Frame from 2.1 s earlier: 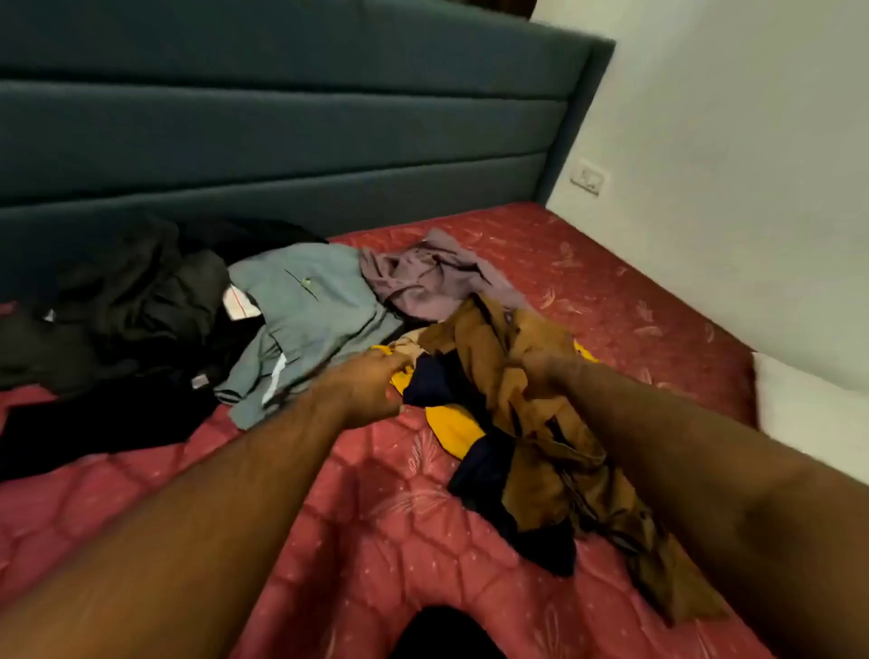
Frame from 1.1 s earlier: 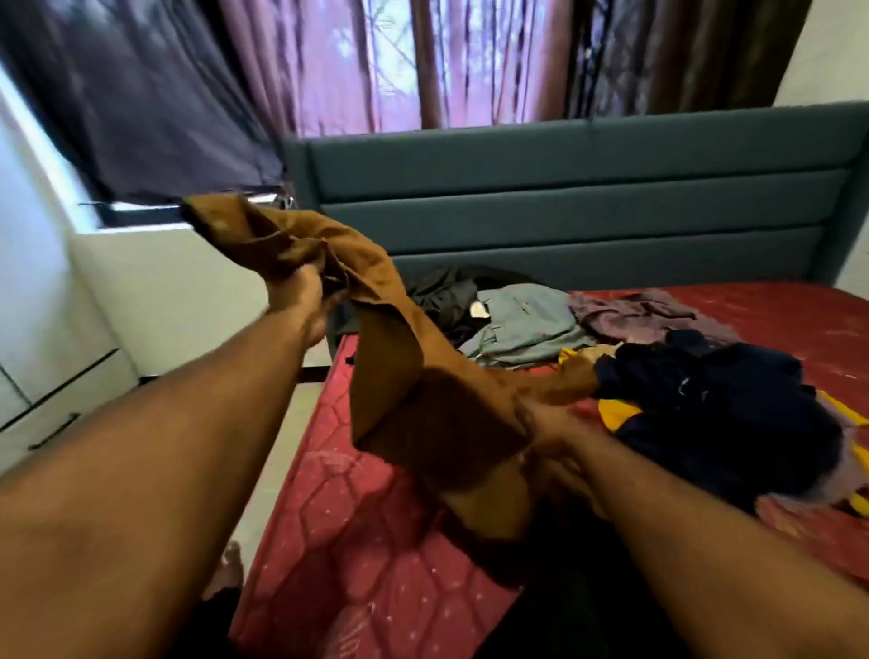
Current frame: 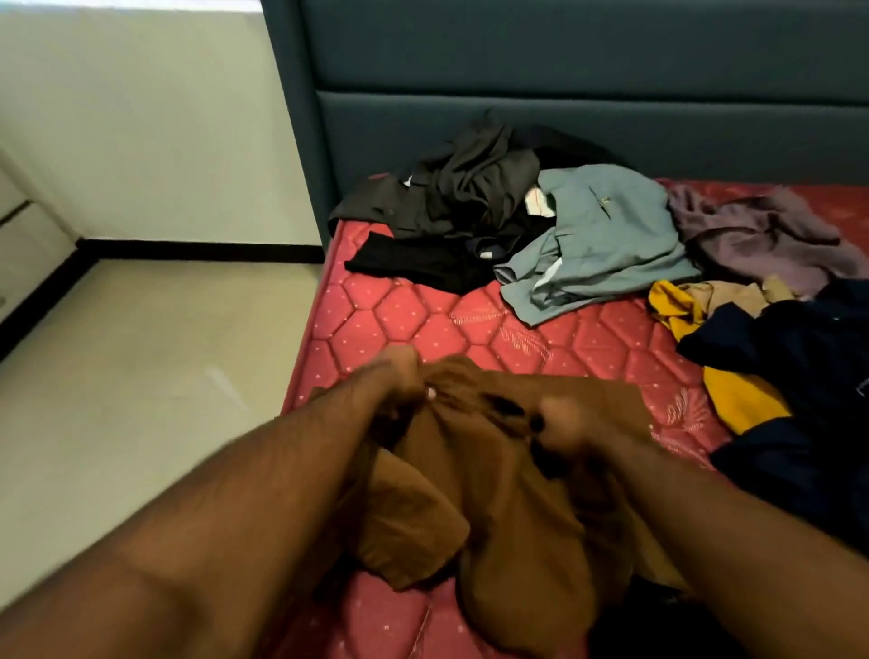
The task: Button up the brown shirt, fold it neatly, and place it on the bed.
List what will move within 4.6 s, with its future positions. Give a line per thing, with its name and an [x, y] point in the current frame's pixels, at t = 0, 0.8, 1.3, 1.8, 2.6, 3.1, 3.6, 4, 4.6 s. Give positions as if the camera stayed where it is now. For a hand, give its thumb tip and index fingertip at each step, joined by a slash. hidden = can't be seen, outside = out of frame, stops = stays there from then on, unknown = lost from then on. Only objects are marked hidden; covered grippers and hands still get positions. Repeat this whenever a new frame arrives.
brown button-up shirt: [496, 489] [519, 488] [513, 522] [506, 510] [498, 544] [532, 465] [510, 434] [473, 450] [501, 262]
left hand: [431, 390]/[413, 386] [339, 532]/[330, 487] [311, 644]/[313, 602] [351, 608]/[354, 596] [398, 592]/[387, 548] [439, 375]/[425, 385] [370, 240]/[375, 174] [514, 595]/[509, 534] [360, 20]/[387, 8]
right hand: [534, 428]/[533, 435] [552, 597]/[566, 568] [510, 657]/outside [517, 585]/[526, 545] [493, 616]/[497, 629] [616, 396]/[629, 429] [755, 215]/[731, 193] [536, 562]/[511, 522] [666, 119]/[682, 114]

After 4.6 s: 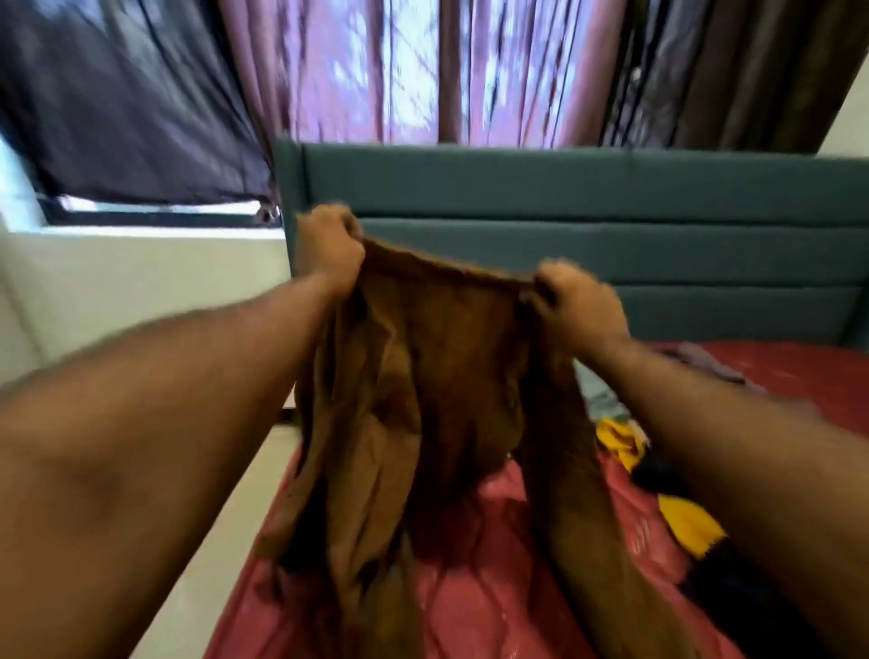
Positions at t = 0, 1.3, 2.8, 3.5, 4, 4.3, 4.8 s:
brown button-up shirt: [441, 387] [437, 589] [425, 612] [425, 604] [428, 600] [431, 593] [431, 601]
left hand: [346, 250]/[363, 244] outside outside outside outside outside outside
right hand: [530, 295]/[540, 292] outside outside outside outside outside outside

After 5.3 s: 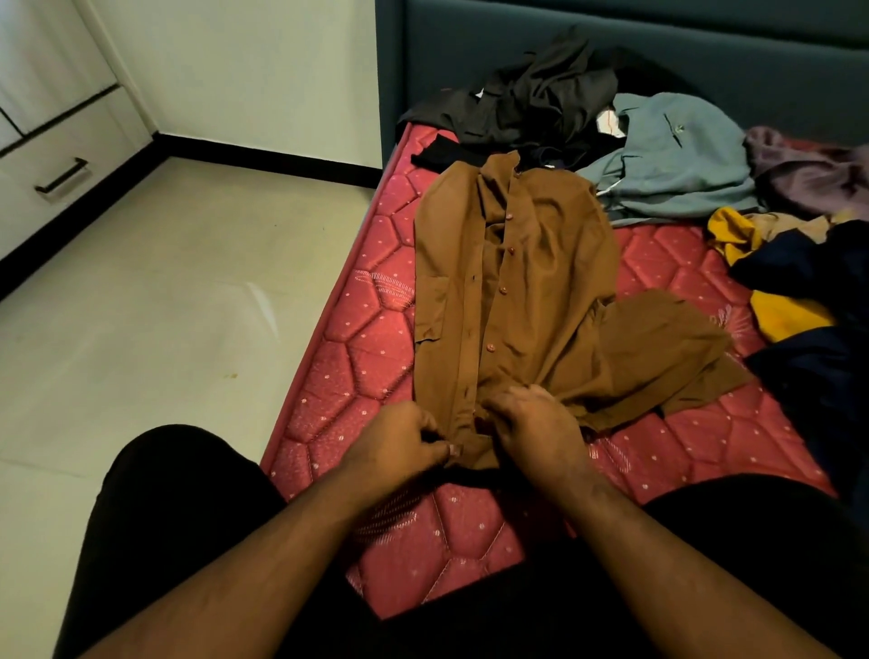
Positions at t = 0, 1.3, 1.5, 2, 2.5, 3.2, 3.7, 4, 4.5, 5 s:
brown button-up shirt: [523, 312] [522, 321] [523, 324] [519, 318] [516, 323] [514, 321] [514, 325] [514, 326] [478, 351] [478, 356]
left hand: [451, 443]/[450, 448] [444, 422]/[448, 406] [440, 413]/[448, 407] [458, 409]/[466, 394] [459, 402]/[464, 400] [460, 409]/[469, 399] [451, 397]/[456, 409] [464, 434]/[453, 392] [394, 362]/[405, 315] [431, 353]/[398, 302]
right hand: [485, 406]/[479, 400] [478, 410]/[482, 407] [468, 409]/[469, 409] [467, 400]/[471, 401] [466, 405]/[468, 406] [471, 407]/[463, 407] [463, 404]/[462, 409] [518, 412]/[536, 390] [480, 335]/[458, 316] [502, 307]/[501, 280]

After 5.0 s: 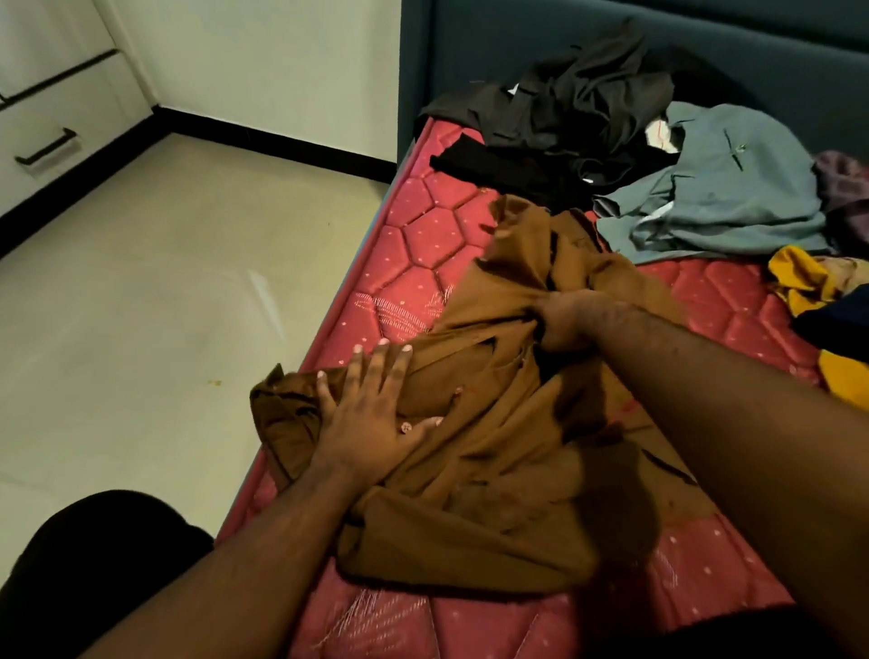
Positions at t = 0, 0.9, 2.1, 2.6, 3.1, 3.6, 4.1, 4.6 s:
brown button-up shirt: [496, 414] [539, 525] [535, 570] [527, 567] [531, 566] [535, 556] [506, 553] [501, 542]
left hand: [440, 416]/[403, 342] [367, 460]/[384, 423] [411, 491]/[434, 498] [433, 516]/[451, 505] [441, 542]/[463, 525] [449, 542]/[449, 543] [305, 517]/[330, 495] [438, 505]/[444, 465]
right hand: [528, 354]/[526, 316] [367, 529]/[357, 516] [458, 530]/[457, 533] [465, 523]/[463, 526] [461, 526]/[458, 491] [483, 516]/[486, 528] [456, 564]/[473, 525] [460, 540]/[460, 501]

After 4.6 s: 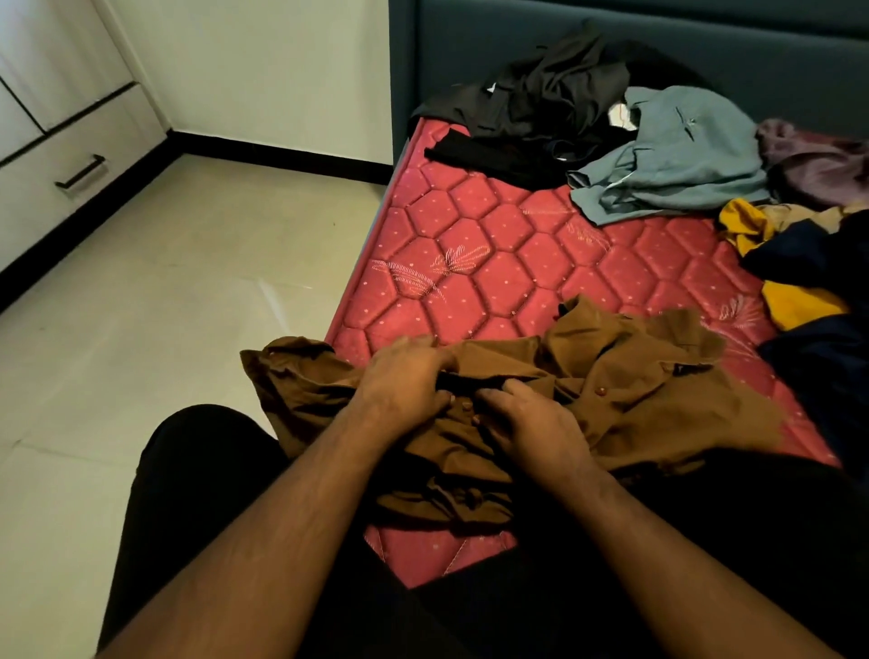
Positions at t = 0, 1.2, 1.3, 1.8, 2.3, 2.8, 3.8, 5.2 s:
left hand: [453, 391]/[456, 367] [459, 388]/[472, 384] [461, 391]/[472, 383] [466, 400]/[479, 378] [475, 414]/[467, 426] [456, 360]/[456, 321] [491, 375]/[501, 365] [463, 433]/[451, 443]
right hand: [472, 413]/[470, 392] [481, 385]/[479, 378] [482, 386]/[478, 381] [482, 393]/[482, 367] [489, 398]/[501, 408] [505, 403]/[498, 391] [519, 372]/[513, 369] [490, 425]/[502, 402]

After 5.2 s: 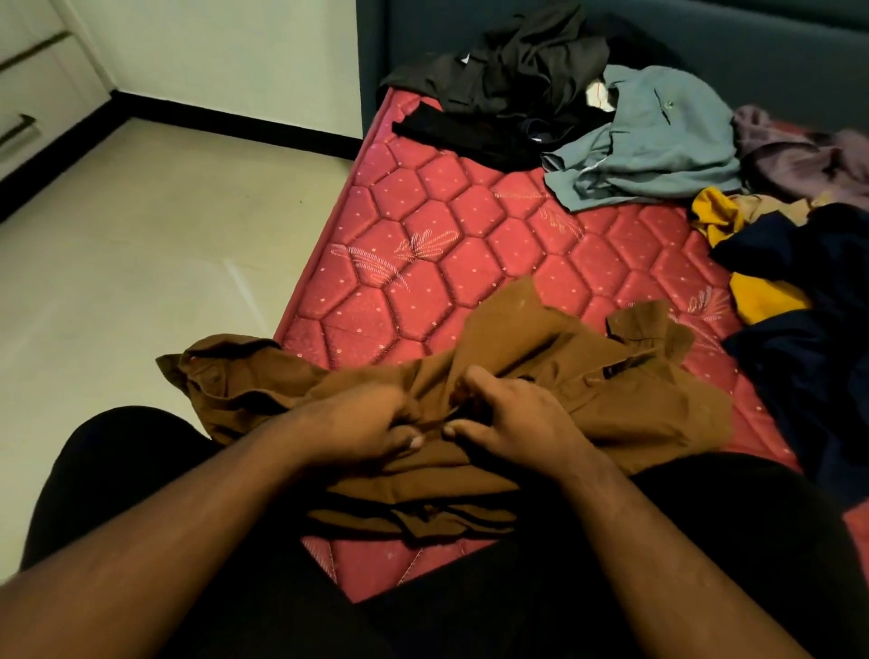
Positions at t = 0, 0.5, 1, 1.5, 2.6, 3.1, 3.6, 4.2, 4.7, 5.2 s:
brown button-up shirt: [455, 414] [450, 433] [443, 428] [439, 431] [447, 431] [455, 434] [451, 431] [454, 427] [457, 434] [440, 428]
left hand: [421, 434]/[408, 445] [473, 375]/[469, 363] [440, 388]/[449, 381] [451, 391]/[457, 378] [460, 401]/[469, 407] [495, 358]/[498, 330] [474, 368]/[483, 371] [477, 365]/[489, 365] [485, 387]/[497, 367] [423, 336]/[435, 334]
right hand: [449, 426]/[463, 401] [477, 412]/[469, 384] [478, 401]/[459, 390] [472, 390]/[468, 392] [482, 383]/[480, 386] [513, 405]/[502, 397] [504, 378]/[503, 384] [495, 373]/[493, 371] [491, 368]/[498, 378] [518, 401]/[518, 382]

